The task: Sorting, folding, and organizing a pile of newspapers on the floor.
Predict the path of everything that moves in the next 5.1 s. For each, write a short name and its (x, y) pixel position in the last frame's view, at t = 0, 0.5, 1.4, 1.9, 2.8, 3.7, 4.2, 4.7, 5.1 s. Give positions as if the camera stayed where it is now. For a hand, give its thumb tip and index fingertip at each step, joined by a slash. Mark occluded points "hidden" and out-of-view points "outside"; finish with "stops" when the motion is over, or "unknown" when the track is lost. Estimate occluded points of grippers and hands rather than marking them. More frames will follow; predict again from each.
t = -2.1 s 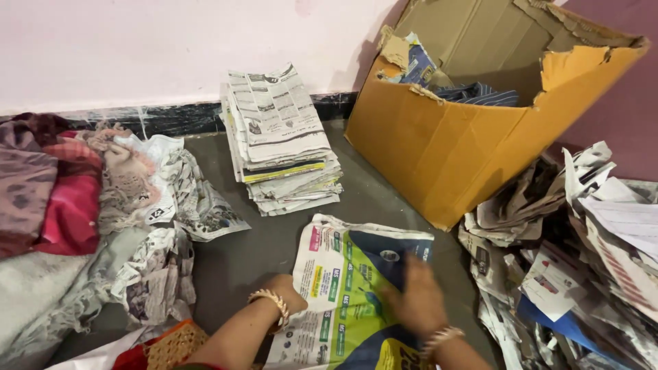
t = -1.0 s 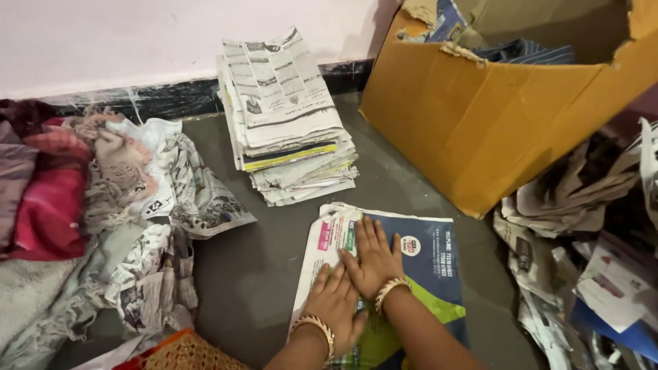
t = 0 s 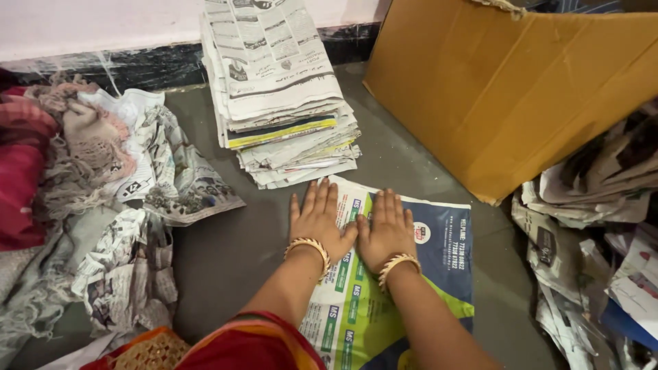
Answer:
newspaper with blue, green and yellow advertisements: (389, 288) (385, 288) (386, 292) (395, 312) (380, 248) (412, 252) (400, 245) (403, 264) (412, 280)
left hand: (352, 225)/(330, 184) (355, 222)/(327, 182) (359, 223)/(332, 185) outside/(383, 301) (254, 289)/(296, 234) (338, 313)/(354, 280) (343, 264)/(327, 262) (343, 281)/(327, 268) (348, 288)/(326, 268)
right hand: (362, 216)/(382, 190) (414, 231)/(451, 205) outside/(402, 330) outside/(409, 327) (472, 287)/(457, 270) (480, 291)/(473, 285) (467, 279)/(474, 278) (464, 299)/(476, 305) (384, 307)/(377, 259)

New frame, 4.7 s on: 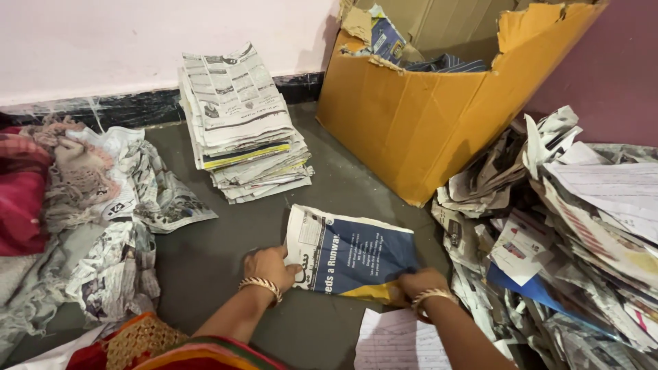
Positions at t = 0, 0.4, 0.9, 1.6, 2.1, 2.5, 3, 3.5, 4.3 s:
left hand: (300, 268)/(288, 261) (304, 272)/(286, 261) (307, 264)/(298, 239) (357, 240)/(340, 204) (335, 250)/(309, 211) (329, 248)/(302, 213) (316, 245)/(300, 215) (316, 248)/(299, 217) (374, 260)/(364, 228)
right hand: (400, 280)/(412, 284) (334, 286)/(327, 250) (353, 266)/(384, 235) (357, 267)/(385, 235) (365, 247)/(406, 229) (372, 244)/(413, 226) (330, 258)/(365, 234) (361, 257)/(402, 234) (377, 236)/(410, 216)

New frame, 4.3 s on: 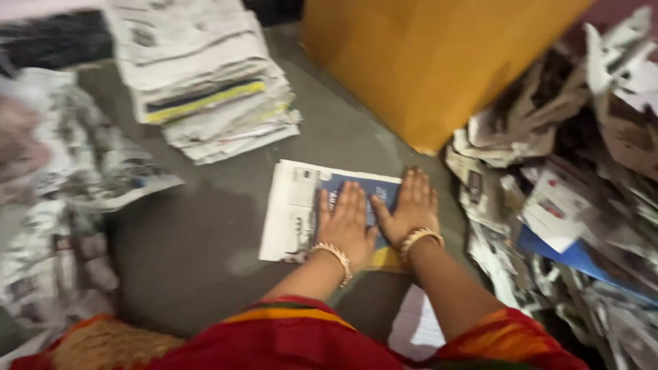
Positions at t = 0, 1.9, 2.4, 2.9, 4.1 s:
newspaper with blue, green and yellow advertisements: (337, 218) hidden hidden (404, 41) (170, 29)
left hand: (374, 228)/(360, 190) (242, 227)/(221, 180) (196, 156)/(157, 127) (185, 141)/(137, 112) (175, 140)/(126, 109)

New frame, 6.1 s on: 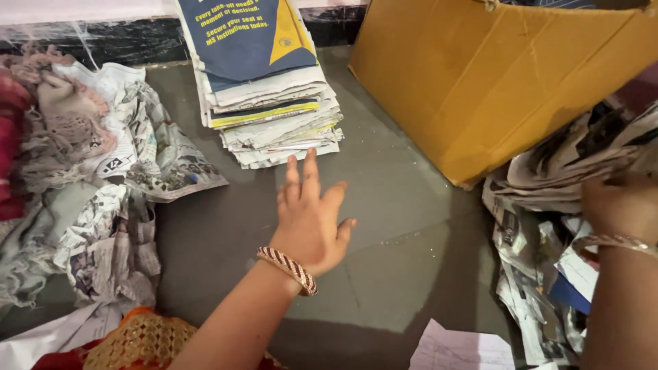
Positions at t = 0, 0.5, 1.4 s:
folded newspaper with a man's portrait: (581, 170) (602, 224) (316, 286)
left hand: (349, 225)/(343, 185) (376, 219)/(354, 189) (330, 328)/(298, 284)
right hand: (589, 181)/(605, 185) outside (412, 285)/(429, 251)

